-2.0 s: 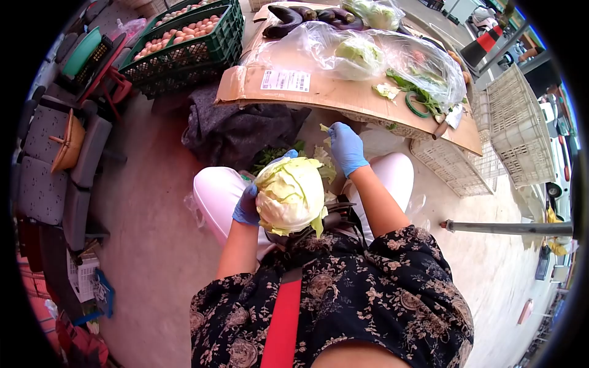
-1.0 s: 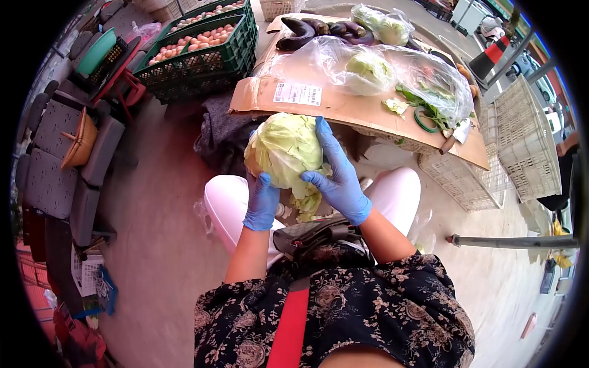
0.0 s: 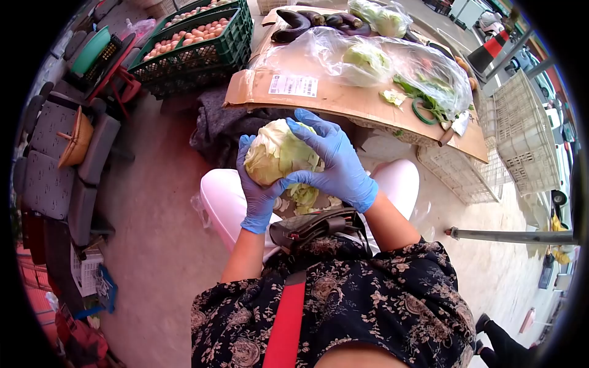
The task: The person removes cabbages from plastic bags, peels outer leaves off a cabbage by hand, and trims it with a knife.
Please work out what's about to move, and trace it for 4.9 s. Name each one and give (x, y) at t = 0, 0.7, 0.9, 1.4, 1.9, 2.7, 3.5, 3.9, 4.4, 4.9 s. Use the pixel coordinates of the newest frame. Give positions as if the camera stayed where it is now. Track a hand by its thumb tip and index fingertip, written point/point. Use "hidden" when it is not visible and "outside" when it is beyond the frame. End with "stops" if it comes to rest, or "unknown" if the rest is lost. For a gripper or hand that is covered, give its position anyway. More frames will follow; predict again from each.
pale green cabbage: (281, 153) (278, 158) (266, 150) (277, 157) (277, 156) (269, 163) (283, 175) (305, 165) (364, 127) (355, 133)
left hand: (291, 179)/(248, 142) (252, 173)/(258, 149) (233, 168)/(247, 147) (263, 173)/(260, 145) (266, 170)/(253, 144) (257, 160)/(282, 147) (244, 184)/(261, 143) (292, 170)/(265, 131) (303, 144)/(307, 129) (326, 145)/(326, 131)
right hand: (293, 178)/(294, 123) (347, 131)/(339, 135) (338, 154)/(333, 151) (303, 163)/(294, 141) (302, 163)/(303, 147) (329, 151)/(323, 147) (318, 179)/(312, 138) (337, 157)/(314, 146) (409, 133)/(367, 115) (402, 136)/(368, 124)

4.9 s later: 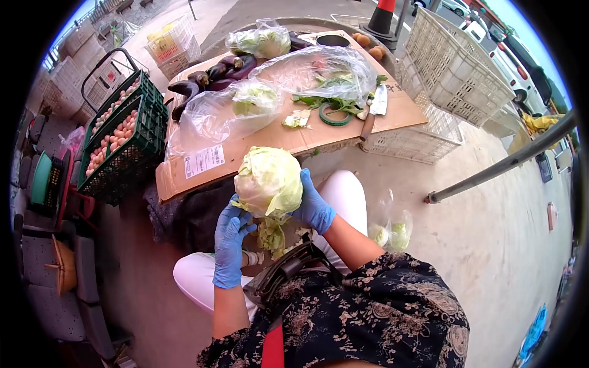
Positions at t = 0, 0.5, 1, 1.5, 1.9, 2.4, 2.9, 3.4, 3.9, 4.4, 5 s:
pale green cabbage: (269, 181) (313, 74) (307, 70) stops
pale green cabbage: (255, 102) (255, 102) (255, 102) (255, 102) (255, 102) (259, 98) (282, 87) (281, 84) (270, 114) (287, 123) (278, 135)
clear plastic bag: (225, 113) (225, 113) (225, 113) (225, 113) (225, 113) (238, 107) (260, 98) (267, 76) (218, 100) (239, 100) (241, 125)
clear plastic bag: (322, 75) (322, 75) (341, 67) (332, 70) (339, 68) stops
left hand: (235, 219)/(236, 200) (229, 212)/(233, 202) (226, 210)/(230, 203) (228, 210)/(232, 202) (226, 120)/(222, 104) (237, 123)/(235, 111) (239, 99)/(239, 100) (278, 95)/(262, 77) (197, 92)/(203, 83) (232, 116)/(235, 104) (206, 160)/(198, 144)
right hand: (306, 165)/(274, 168) (330, 63)/(321, 66) (308, 57)/(319, 68) (324, 55)/(326, 61) (227, 113)/(212, 104) (258, 102)/(266, 71) (270, 92)/(293, 71) (311, 68)/(287, 70) (287, 88)/(266, 87) (276, 122)/(275, 109) (254, 153)/(254, 132)

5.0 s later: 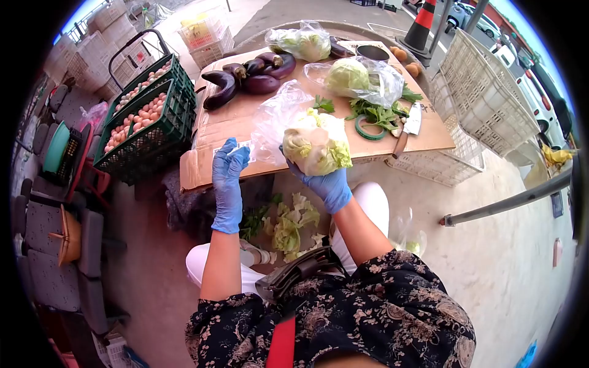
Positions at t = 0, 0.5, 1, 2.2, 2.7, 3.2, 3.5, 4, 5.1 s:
pale green cabbage: (317, 143) (243, 220) (224, 234) (253, 229) (222, 223) (233, 214) (258, 199) (273, 176) (273, 178)
clear plastic bag: (276, 121) (276, 121) (286, 112) (296, 87) stops
kitchen knife with wooden handle: (409, 128) (409, 128) (409, 128) (409, 128) (409, 127) (413, 127) (389, 144) (315, 162) (302, 183)
left hand: (243, 158)/(234, 140) (223, 245)/(228, 207) (233, 258)/(204, 224) (243, 263)/(223, 213) (201, 233)/(228, 206) (207, 228)/(231, 202) (229, 210)/(250, 189) (245, 187)/(261, 170) (248, 190)/(259, 177)
right hand: (294, 159)/(295, 136) (275, 207)/(278, 177) (281, 148)/(286, 136) (283, 211)/(260, 209) (388, 144)/(405, 137) (401, 144)/(406, 145) (383, 180)/(384, 179) (336, 188)/(338, 190) (334, 207)/(341, 205)

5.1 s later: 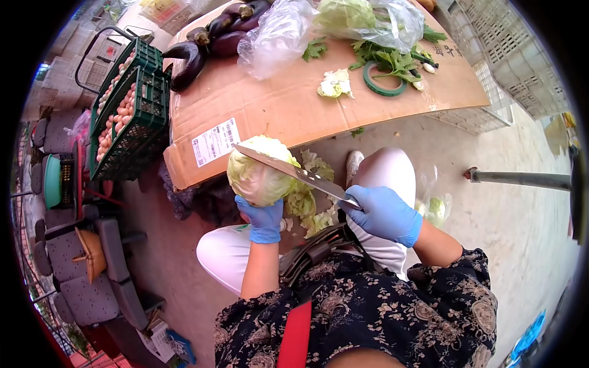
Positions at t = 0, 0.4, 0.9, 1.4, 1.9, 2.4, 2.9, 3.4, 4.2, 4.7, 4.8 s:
pale green cabbage: (262, 170) (262, 170) (265, 168) (233, 199) (241, 251) (235, 273) (247, 254) (237, 258) (247, 262) (251, 267) (250, 271)
kitchen knife with wooden handle: (299, 174) (290, 163) (281, 142) (286, 99) (286, 136) (286, 136) (290, 115) (281, 129) (253, 306) (255, 284) (257, 275)
left hand: (234, 194)/(247, 165) (236, 189)/(251, 164) (239, 190)/(251, 161) (201, 221)/(230, 175) (210, 283)/(220, 224) (214, 297)/(218, 246) (211, 278)/(231, 240) (223, 262)/(240, 234) (247, 275)/(242, 251) (267, 267)/(247, 251) (246, 277)/(238, 254)
right hand: (343, 208)/(353, 201) (333, 195)/(343, 191) (316, 174)/(325, 170) (317, 118)/(330, 110) (257, 280)/(235, 198) (255, 279)/(241, 256) (329, 129)/(340, 97) (324, 185)/(309, 181) (281, 289)/(282, 289) (291, 265)/(291, 265) (293, 257)/(294, 257)

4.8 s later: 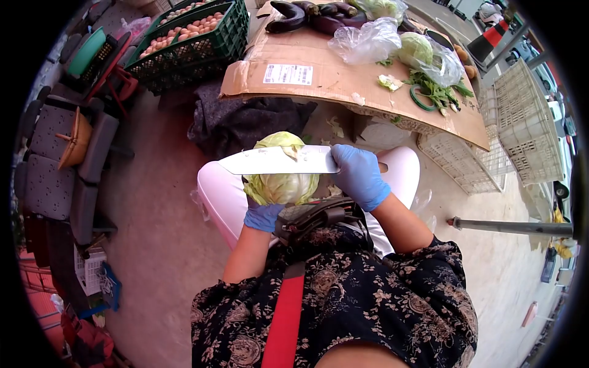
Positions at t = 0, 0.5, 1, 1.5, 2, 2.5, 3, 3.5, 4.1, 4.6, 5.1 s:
pale green cabbage: (281, 168) (262, 166) (257, 164) (274, 162) (284, 140) (269, 150) (273, 150) (261, 158) (266, 162) (271, 163) (272, 161)
kitchen knife with wooden handle: (299, 161) (329, 113) (431, 97) (410, 86) (417, 90) stops
left hand: (275, 170)/(278, 149) (236, 167)/(253, 150) (227, 165)/(244, 146) (239, 163)/(261, 145) (251, 151)/(257, 130) (250, 170)/(247, 137) (227, 160)/(253, 137) (225, 165)/(248, 140) (226, 172)/(250, 147) (250, 179)/(251, 136) (237, 165)/(263, 137)
right hand: (334, 161)/(337, 160) (351, 136)/(363, 140) (435, 116)/(443, 120) (413, 90)/(423, 89) (299, 169)/(304, 110) (291, 181)/(307, 111) (294, 161)/(294, 124) (305, 142)/(297, 136) (307, 141)/(304, 128) (300, 163)/(303, 154) (278, 185)/(279, 125)

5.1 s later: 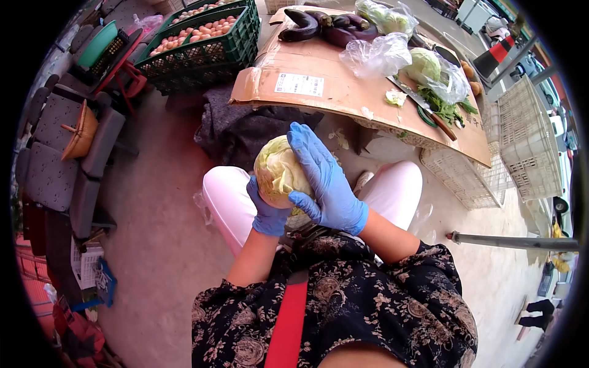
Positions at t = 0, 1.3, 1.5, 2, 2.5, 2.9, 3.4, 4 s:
pale green cabbage: (284, 171) (307, 149) (315, 146) (317, 143) (381, 139) (423, 107) (451, 66) (463, 83)
clear plastic bag: (449, 82) (449, 82) (449, 82) (449, 82) (449, 82) (449, 82) (460, 75) (464, 99)
left hand: (248, 173)/(274, 146) (241, 151)/(250, 124) (242, 142)/(247, 124) (317, 166)/(285, 125) (339, 119)/(335, 103) (399, 94)/(405, 97) (452, 75)/(436, 44) (462, 97)/(458, 66)
right hand: (291, 195)/(295, 138) (338, 140)/(311, 133) (355, 128)/(311, 126) (353, 131)/(315, 135) (420, 138)/(385, 123) (450, 125)/(442, 99) (477, 89)/(472, 85) (479, 86)/(481, 78)

